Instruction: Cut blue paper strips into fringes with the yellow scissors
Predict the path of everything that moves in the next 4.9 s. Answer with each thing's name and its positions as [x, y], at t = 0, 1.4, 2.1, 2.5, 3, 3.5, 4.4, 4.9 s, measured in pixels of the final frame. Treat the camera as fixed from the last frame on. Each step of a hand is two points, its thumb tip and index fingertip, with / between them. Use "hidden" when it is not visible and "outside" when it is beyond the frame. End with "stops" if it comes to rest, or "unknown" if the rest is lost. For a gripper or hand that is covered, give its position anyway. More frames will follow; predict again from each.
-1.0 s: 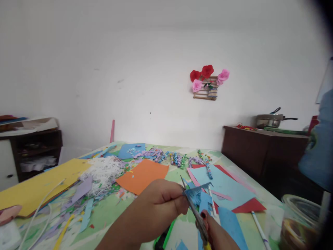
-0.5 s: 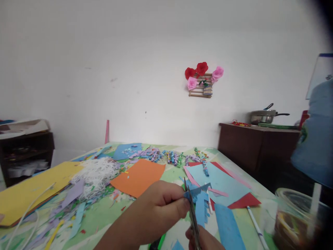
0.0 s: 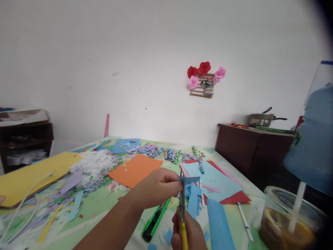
scissors with yellow and red handles: [182, 212] [190, 207] [191, 205] [191, 202] [192, 205] [193, 204] [193, 207] [193, 207]
small fringed blue paper piece: [189, 181] [193, 174] [187, 176] [185, 170] [187, 176] [189, 176] stops
left hand: [180, 186]/[172, 195] [186, 176]/[185, 183] [183, 175]/[184, 182] [181, 172]/[183, 178] [182, 176]/[182, 182] [183, 176]/[182, 184] stops
right hand: [171, 230]/[172, 223] [178, 213]/[185, 198] [181, 209]/[189, 200] [184, 211]/[192, 198] [181, 213]/[187, 199] [183, 212]/[191, 205] [183, 216]/[188, 203] [183, 208]/[186, 203]

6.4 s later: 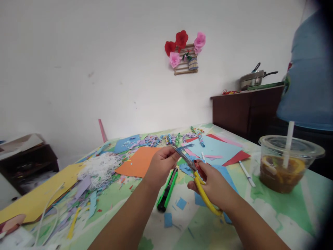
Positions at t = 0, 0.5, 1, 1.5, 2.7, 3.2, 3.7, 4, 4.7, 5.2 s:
scissors with yellow and red handles: [196, 174] [196, 171] [196, 180] [191, 189] hidden hidden [202, 184] [188, 177] [200, 173] [201, 175]
small fringed blue paper piece: [183, 149] [184, 146] hidden hidden [173, 163] [172, 168] [143, 236] [143, 236] [150, 235] [153, 163]
left hand: [180, 149]/[181, 155] [177, 148]/[179, 151] [165, 143]/[170, 137] [173, 148]/[183, 153] [169, 165]/[172, 169] [167, 167]/[169, 168] [173, 156]/[174, 160] [165, 164]/[166, 164] [154, 234]/[153, 229] [161, 159]/[164, 158]
right hand: [187, 179]/[191, 173] [188, 174]/[190, 173] [206, 180]/[189, 204] [209, 181]/[192, 237] unknown

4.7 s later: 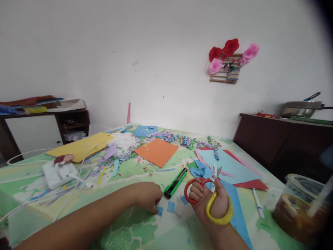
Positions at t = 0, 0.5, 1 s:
scissors with yellow and red handles: [213, 182] [214, 184] [220, 187]
small fringed blue paper piece: [159, 210] [177, 156] [184, 146]
left hand: [158, 213]/[157, 209] [180, 156]/[181, 156] [178, 138]/[182, 139]
right hand: [212, 177]/[205, 183] [205, 179]/[199, 189] [215, 179]/[200, 188]

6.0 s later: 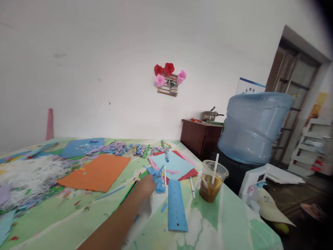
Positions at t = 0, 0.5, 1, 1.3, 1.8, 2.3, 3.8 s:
scissors with yellow and red handles: hidden hidden [210, 220] [201, 215] [192, 206] [187, 199] [167, 194]
long blue paper strip: [160, 183] [168, 177] [179, 200] [187, 206] [180, 197] [176, 193] [159, 187]
left hand: [160, 179]/[159, 175] [170, 167]/[174, 169] [187, 183]/[187, 183] [190, 193]/[187, 201] [182, 192]/[177, 199] [176, 190]/[173, 197] [162, 165]/[160, 175]

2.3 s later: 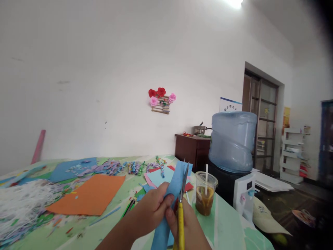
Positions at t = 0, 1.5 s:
scissors with yellow and red handles: [181, 203] [164, 205]
long blue paper strip: [172, 198] [157, 195]
left hand: [171, 195]/[169, 202] [159, 175]/[157, 185]
right hand: [166, 205]/[163, 197] [153, 211]/[156, 199]

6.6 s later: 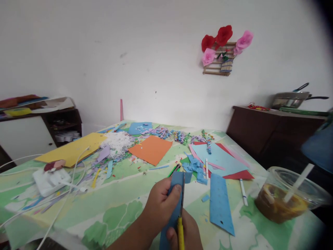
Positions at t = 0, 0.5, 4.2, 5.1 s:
scissors with yellow and red handles: [181, 217] [182, 210] [211, 166] [190, 164]
long blue paper strip: [175, 203] [176, 195] [176, 144] [162, 150]
left hand: [178, 184]/[178, 197] [180, 179]/[180, 190] [184, 145]/[180, 147] [166, 157]/[175, 158]
right hand: [166, 232]/[165, 218] [171, 223]/[167, 214] [199, 179]/[206, 154] [186, 177]/[185, 153]

